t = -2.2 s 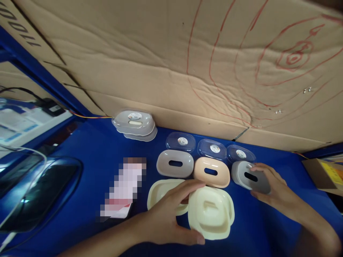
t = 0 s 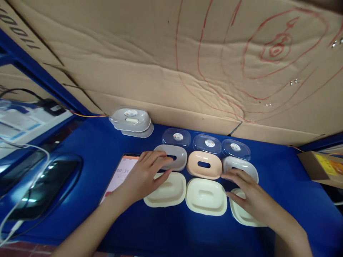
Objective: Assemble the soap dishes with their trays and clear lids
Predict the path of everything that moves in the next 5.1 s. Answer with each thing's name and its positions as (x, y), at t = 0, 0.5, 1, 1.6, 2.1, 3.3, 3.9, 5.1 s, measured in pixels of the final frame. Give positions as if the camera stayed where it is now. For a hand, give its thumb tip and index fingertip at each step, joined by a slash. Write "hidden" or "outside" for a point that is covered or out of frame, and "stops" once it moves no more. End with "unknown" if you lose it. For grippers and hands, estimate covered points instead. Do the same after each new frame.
gray slotted soap tray: (171, 157) (171, 158) (170, 156) (168, 177) (168, 183) (169, 182) (170, 178) (167, 184)
left hand: (168, 167)/(172, 161) (169, 168)/(173, 162) (168, 168)/(172, 167) (171, 190)/(168, 197) (173, 201)/(182, 183) (173, 197)/(189, 178) (180, 194)/(190, 174) (172, 161)/(178, 140)
right hand: (228, 190)/(221, 176) (197, 215)/(182, 207) (192, 215)/(179, 197) (193, 207)/(188, 186) (193, 207)/(187, 187) (193, 205)/(189, 183) (193, 203)/(190, 179) (194, 208)/(186, 189)

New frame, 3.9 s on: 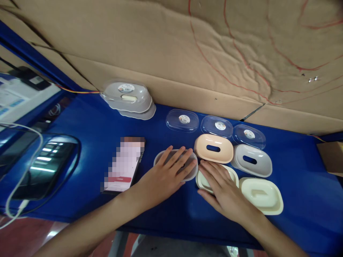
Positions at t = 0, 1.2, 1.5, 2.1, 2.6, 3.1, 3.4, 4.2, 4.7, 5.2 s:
cream soap dish base: (222, 176) (222, 176) (222, 176) (222, 176) (222, 176) (222, 176) (222, 176) (213, 181) (211, 185) (201, 182)
gray slotted soap tray: (176, 165) (173, 172) (173, 172) (173, 172) (176, 171) (177, 169) (174, 162) (179, 125) stops
clear lid with sticker: (182, 120) (180, 127) (178, 128) (175, 167) (176, 168) (177, 167) (175, 160) (179, 122) stops
left hand: (185, 180)/(197, 162) (177, 146)/(184, 123) (177, 142)/(184, 118) (175, 184)/(180, 154) (178, 182)/(184, 157) (182, 182)/(183, 158) (182, 176)/(182, 151) (192, 140)/(193, 118) (171, 162)/(184, 162) (188, 160)/(212, 172)
right hand: (200, 190)/(197, 166) (201, 196)/(194, 177) (200, 199)/(191, 180) (211, 190)/(204, 187) (210, 189)/(204, 186) (205, 191)/(199, 182) (205, 190)/(198, 182) (199, 202)/(191, 195) (201, 209)/(196, 210) (213, 198)/(206, 186)

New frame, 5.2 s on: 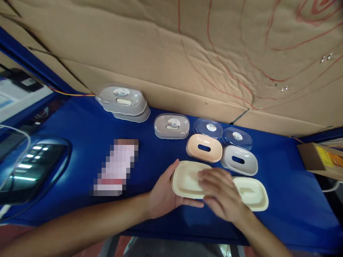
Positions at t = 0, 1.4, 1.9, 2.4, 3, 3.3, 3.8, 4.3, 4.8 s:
cream soap dish base: (192, 179) (182, 168) (178, 165) (186, 177) (185, 179) hidden hidden hidden hidden
peach slotted soap tray: (204, 148) (192, 169) (190, 170) (193, 180) (192, 182) (192, 180) (189, 176) (194, 175) (208, 131)
clear lid with sticker: (208, 128) (208, 128) (208, 128) (209, 129) (215, 144) (197, 171) (192, 174) (195, 174) (209, 130)
left hand: (181, 160)/(204, 171) (173, 153)/(197, 160) (175, 157)/(198, 162) (178, 160)/(194, 163) (178, 158)/(195, 166) (176, 156)/(195, 163) (178, 159)/(195, 160) (180, 163)/(187, 161) (181, 163)/(187, 157)
right hand: (203, 194)/(196, 184) (204, 187)/(194, 181) (204, 186)/(193, 181) (209, 137)/(213, 120) (208, 159)/(213, 135) (196, 194)/(194, 163) (194, 199)/(189, 165) (220, 161)/(216, 139) (215, 128)/(217, 123)

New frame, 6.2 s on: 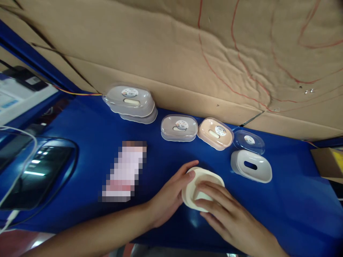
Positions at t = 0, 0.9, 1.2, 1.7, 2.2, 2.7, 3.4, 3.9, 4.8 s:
cream soap dish base: (203, 187) (199, 183) (198, 181) (199, 183) hidden hidden hidden hidden hidden
gray slotted soap tray: (251, 166) (201, 184) (200, 184) (200, 187) (200, 194) (202, 194) (201, 194) (200, 191) (201, 188)
clear lid with sticker: (249, 141) (249, 141) (249, 140) (243, 162) (202, 195) (205, 197) (203, 196) (205, 192) (204, 191)
left hand: (195, 170)/(200, 164) (189, 165)/(204, 169) (187, 163)/(199, 164) (189, 167)/(201, 169) (195, 169)/(208, 176) (198, 175)/(203, 173) (194, 169)/(206, 172) (194, 168)/(208, 180) (195, 170)/(209, 176)
right hand: (208, 211)/(195, 203) (194, 209)/(178, 200) (234, 158)/(236, 140) (235, 161)/(241, 144) (196, 219)/(186, 195) (195, 221)/(194, 187) (199, 213)/(197, 181) (206, 229)/(204, 174) (199, 215)/(198, 186)

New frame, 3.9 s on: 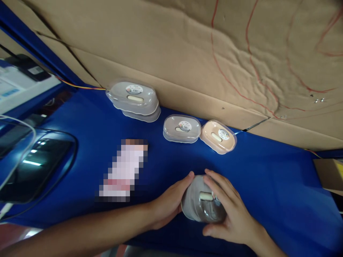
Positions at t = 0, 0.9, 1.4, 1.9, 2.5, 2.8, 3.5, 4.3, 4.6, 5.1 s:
gray slotted soap tray: (203, 198) (204, 196) (210, 189) (219, 193) (214, 187) (213, 188) (211, 186) (210, 181) (211, 182) (214, 186)
clear lid with sticker: (208, 200) (207, 200) (214, 195) (218, 207) (218, 188) (219, 190) (214, 192) (212, 191) (214, 190) (218, 196)
left hand: (195, 171)/(209, 184) (197, 174)/(210, 180) (206, 208)/(203, 177) (208, 229)/(206, 183) (202, 185)/(207, 169) (201, 181)/(210, 171) (204, 206)/(211, 173) (207, 200)/(204, 172) (210, 203)/(205, 174) (199, 179)/(212, 177)
right hand: (205, 236)/(205, 179) (197, 220)/(198, 190) (230, 221)/(233, 169) (245, 215)/(234, 183) (229, 180)/(226, 165) (235, 182)/(228, 169) (230, 190)/(227, 173) (235, 184)/(225, 163) (229, 182)/(224, 163) (231, 195)/(232, 173)

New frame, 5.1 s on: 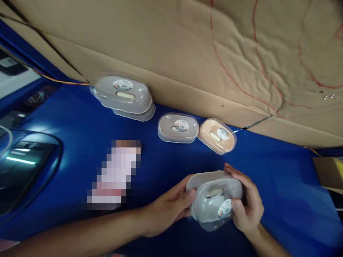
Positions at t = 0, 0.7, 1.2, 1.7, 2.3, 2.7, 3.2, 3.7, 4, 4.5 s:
gray slotted soap tray: (178, 128) (178, 128) (178, 128) (178, 128) (179, 131) (179, 137) (190, 183) (188, 179) (189, 179) (192, 181)
gray slotted soap tray: (213, 193) (210, 189) (211, 191) (210, 187) (258, 148) (242, 149) (259, 161) stops
clear lid with sticker: (179, 126) (179, 126) (179, 126) (179, 126) (181, 129) (181, 136) (201, 196) (181, 147) (188, 159) (202, 187)
clear lid with sticker: (218, 205) (214, 199) (215, 203) (214, 197) (258, 145) (245, 147) (265, 158) stops
left hand: (196, 186)/(211, 181) (194, 187)/(205, 177) (196, 195)/(210, 180) (208, 220)/(205, 176) (187, 155)/(196, 136) (176, 151)/(180, 133) (197, 209)/(202, 173) (180, 149)/(178, 136) (188, 170)/(192, 145) (195, 205)/(197, 171)
right hand: (231, 200)/(232, 176) (225, 190)/(224, 171) (228, 195)/(228, 175) (232, 195)/(223, 162) (273, 150)/(273, 145) (257, 149)/(263, 144) (193, 209)/(199, 190) (193, 202)/(188, 189) (193, 203)/(188, 191) (207, 194)/(213, 181)

